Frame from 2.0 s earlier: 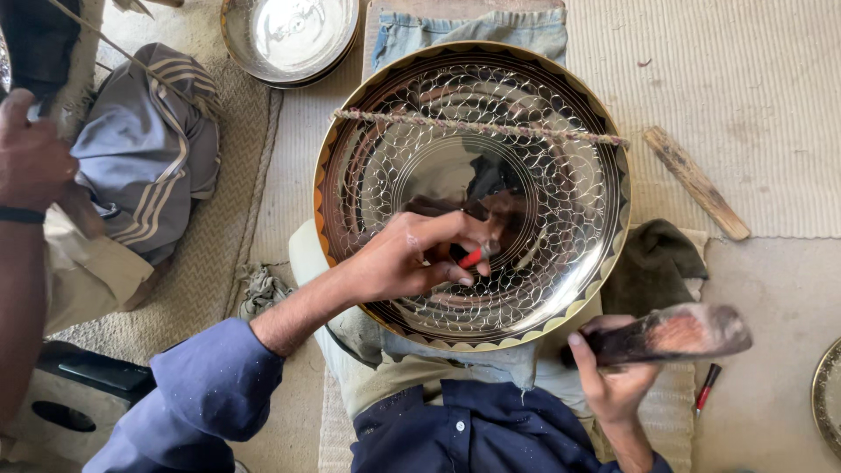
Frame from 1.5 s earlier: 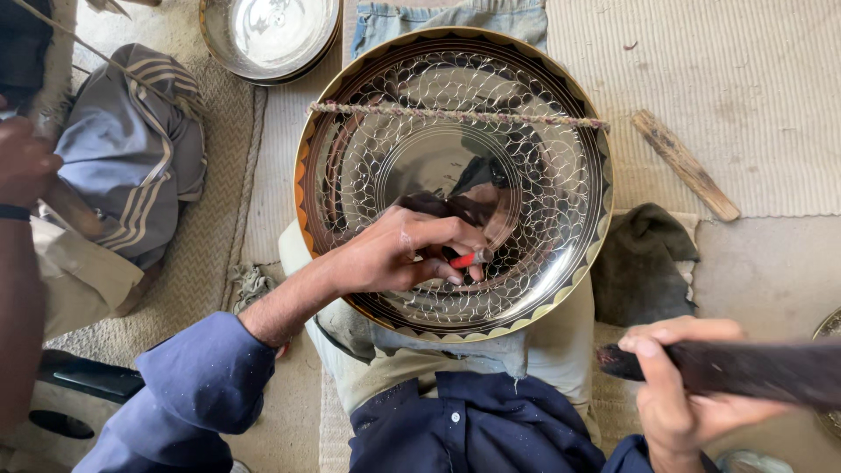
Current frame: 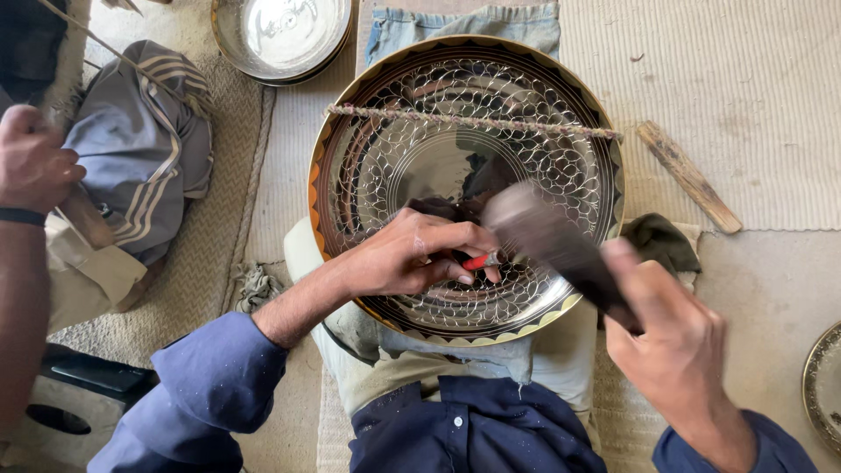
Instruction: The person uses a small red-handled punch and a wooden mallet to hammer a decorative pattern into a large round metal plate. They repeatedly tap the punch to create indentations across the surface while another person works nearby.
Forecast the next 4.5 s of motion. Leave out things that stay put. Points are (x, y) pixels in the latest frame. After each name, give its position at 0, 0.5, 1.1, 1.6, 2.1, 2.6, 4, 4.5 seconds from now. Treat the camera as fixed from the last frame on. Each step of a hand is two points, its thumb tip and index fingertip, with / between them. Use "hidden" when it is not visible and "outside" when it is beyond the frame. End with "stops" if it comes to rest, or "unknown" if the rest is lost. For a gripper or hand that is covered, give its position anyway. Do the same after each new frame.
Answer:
red-handled punch: (478, 263) (471, 240) (477, 242) (478, 249) (486, 247) (483, 250) (486, 257) (484, 261)
dark wooden mallet: (568, 258) (582, 266) (588, 262) (581, 260) (598, 224) (582, 262) (645, 247) (588, 273)
left hand: (468, 280)/(498, 251) (467, 261)/(489, 229) (477, 261)/(486, 220) (478, 265)/(494, 230) (469, 261)/(498, 229) (470, 265)/(500, 229) (474, 277)/(502, 239) (474, 282)/(502, 246)
right hand: (619, 302)/(605, 240) (614, 311)/(628, 252) (627, 293)/(639, 248) (617, 283)/(629, 224) (614, 286)/(628, 218) (617, 294)/(630, 226) (625, 303)/(641, 238) (630, 315)/(643, 245)

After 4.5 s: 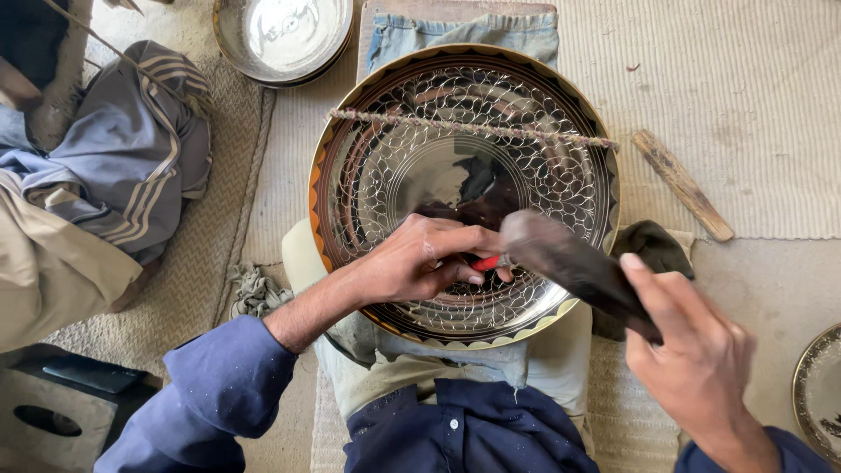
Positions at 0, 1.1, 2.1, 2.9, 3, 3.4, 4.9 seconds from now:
red-handled punch: (488, 263) (479, 253) (479, 255) (479, 256) (476, 255) (478, 251) (336, 422)
dark wooden mallet: (589, 276) (688, 269) (631, 246) (620, 247) (571, 263) (656, 231) hidden
left hand: (477, 284)/(506, 248) (468, 277)/(493, 234) (461, 275)/(491, 237) (464, 275)/(492, 242) (462, 272)/(490, 242) (467, 272)/(493, 237) (352, 427)/(347, 419)
right hand: (629, 318)/(644, 250) (634, 309)/(703, 256) (619, 303)/(629, 236) (610, 305)/(645, 228) (612, 307)/(628, 235) (613, 297)/(656, 224) (585, 373)/(627, 342)

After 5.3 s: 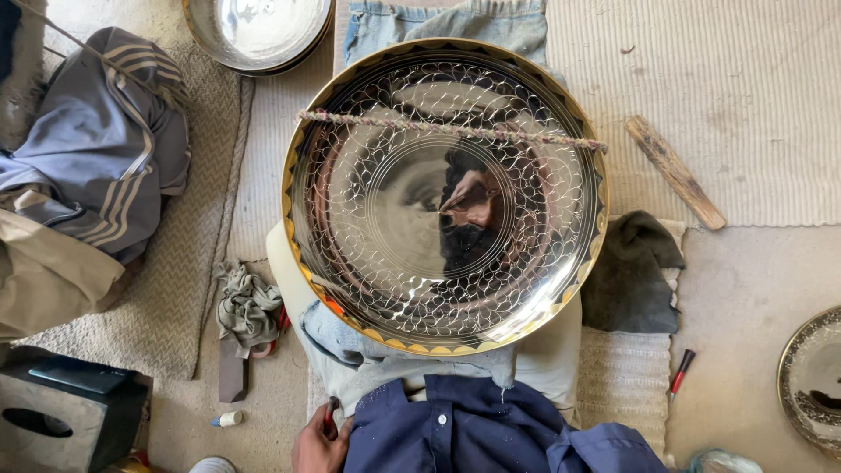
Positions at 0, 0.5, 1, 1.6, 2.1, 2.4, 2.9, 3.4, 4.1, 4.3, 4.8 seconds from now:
red-handled punch: (330, 414) (335, 409) (293, 388) (424, 276) (454, 283) (456, 285) (460, 288) stops
dark wooden mallet: hidden hidden (715, 405) (647, 334) (603, 343) (600, 339) (607, 315) (555, 325) (547, 321) (549, 313) (540, 314)
left hand: (350, 422)/(334, 406) (347, 423)/(339, 415) (315, 394)/(303, 380) (433, 301)/(436, 262) (453, 311)/(465, 263) (455, 312)/(467, 261) (453, 311)/(471, 266) stops
right hand: (583, 376)/(632, 343) (589, 374)/(647, 342) (634, 382)/(745, 367) (591, 399)/(618, 354) (576, 418)/(598, 350) (573, 408)/(601, 335) (589, 389)/(641, 296) (559, 380)/(583, 284) (558, 370)/(580, 276) (559, 371)/(578, 280) (561, 366)/(592, 280)

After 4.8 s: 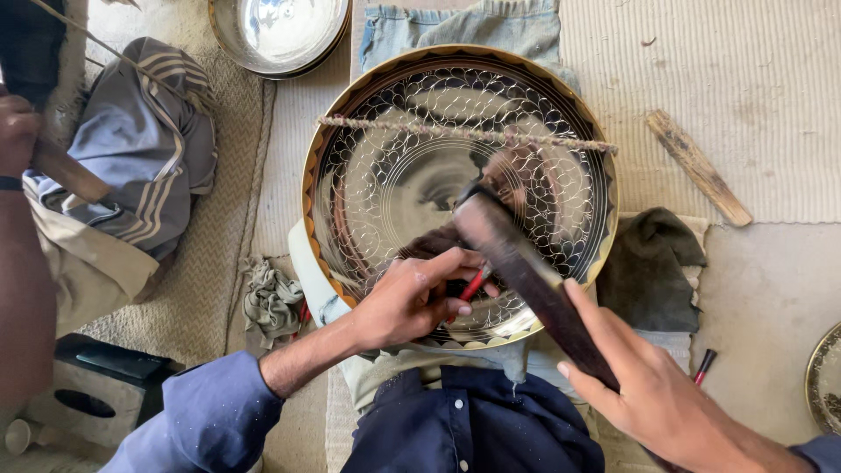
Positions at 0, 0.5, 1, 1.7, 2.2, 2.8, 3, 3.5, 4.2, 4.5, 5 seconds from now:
red-handled punch: (474, 284) (472, 285) (469, 286) (456, 270) (466, 285) (470, 283) (472, 283) (470, 287) stops
dark wooden mallet: (552, 309) (560, 300) (556, 304) (590, 305) (699, 278) (571, 302) (589, 298) (544, 303) (548, 312) (567, 302) (590, 297)
left hand: (467, 307)/(485, 261) (465, 310)/(483, 265) (465, 308)/(481, 262) (456, 298)/(465, 252) (461, 311)/(479, 262) (463, 310)/(483, 263) (462, 310)/(482, 262) (464, 308)/(485, 263) (466, 309)/(488, 264) (465, 313)/(489, 268) (461, 312)/(484, 269)
right hand: (575, 361)/(605, 274) (577, 362)/(601, 276) (570, 371)/(595, 282) (577, 374)/(624, 288) (627, 368)/(684, 281) (570, 373)/(589, 281) (565, 364)/(593, 276) (565, 363)/(596, 274) (571, 368)/(602, 279) (574, 367)/(599, 280) (581, 369)/(616, 290)

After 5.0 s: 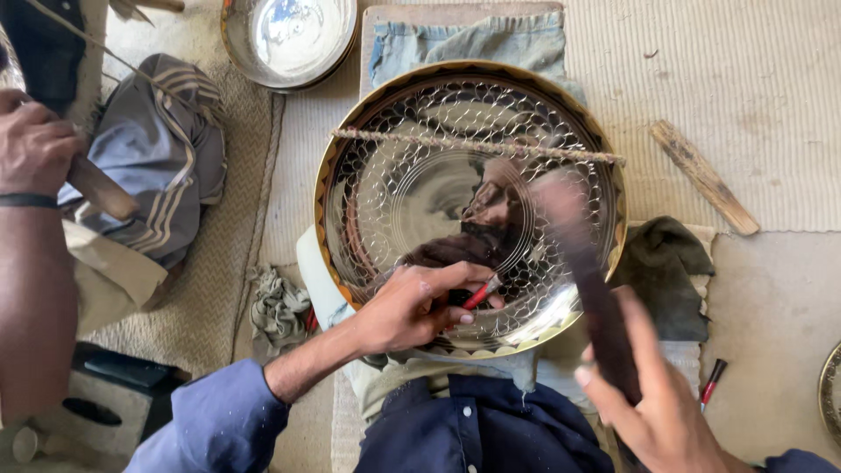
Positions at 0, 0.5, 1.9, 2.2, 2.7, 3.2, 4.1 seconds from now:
red-handled punch: (480, 294) (479, 292) (477, 292) (479, 292) (479, 291) (479, 295) (449, 266)
dark wooden mallet: (597, 302) (626, 308) (556, 315) (586, 307) (625, 302) (625, 300) (644, 292)
left hand: (468, 315)/(491, 273) (472, 317)/(494, 274) (473, 314)/(496, 271) (470, 313)/(495, 270) (472, 312)/(499, 273) (471, 319)/(496, 278) (462, 285)/(446, 237)
right hand: (587, 374)/(622, 296) (589, 372)/(627, 296) (583, 381)/(612, 299) (586, 375)/(620, 287) (594, 373)/(642, 292) (585, 378)/(625, 296) (586, 341)/(625, 316)

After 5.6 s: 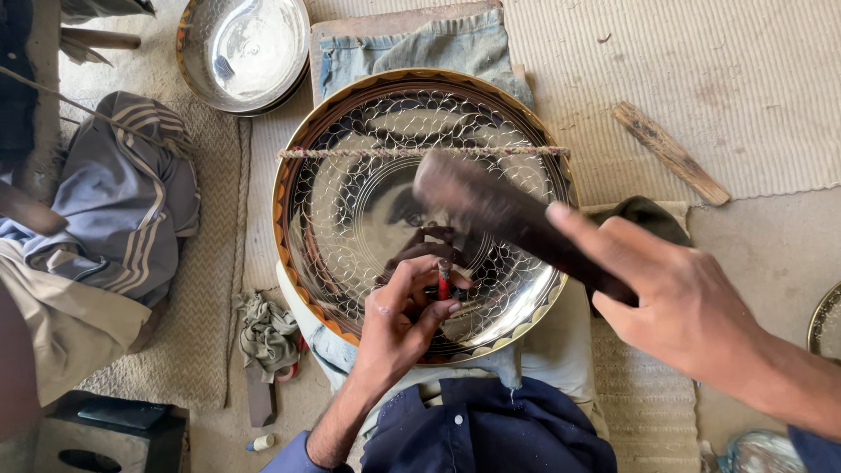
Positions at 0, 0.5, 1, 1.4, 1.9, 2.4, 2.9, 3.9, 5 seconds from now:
dark wooden mallet: (539, 233) (570, 270) (548, 262) (565, 269) (563, 234) (552, 245) (556, 272) (569, 229) (570, 282)
left hand: (453, 301)/(444, 263) (452, 299)/(446, 261) (455, 301)/(447, 263) (453, 300)/(449, 261) (453, 301)/(449, 261) (456, 304)/(452, 265) (453, 304)/(456, 268) (453, 306)/(459, 269) (456, 312)/(458, 278)
right hand: (597, 291)/(535, 222) (593, 294)/(550, 219) (605, 293)/(552, 222) (598, 291)/(558, 219) (602, 296)/(579, 211) (607, 298)/(554, 228) (607, 309)/(571, 236) (601, 297)/(569, 231) (626, 308)/(564, 254)

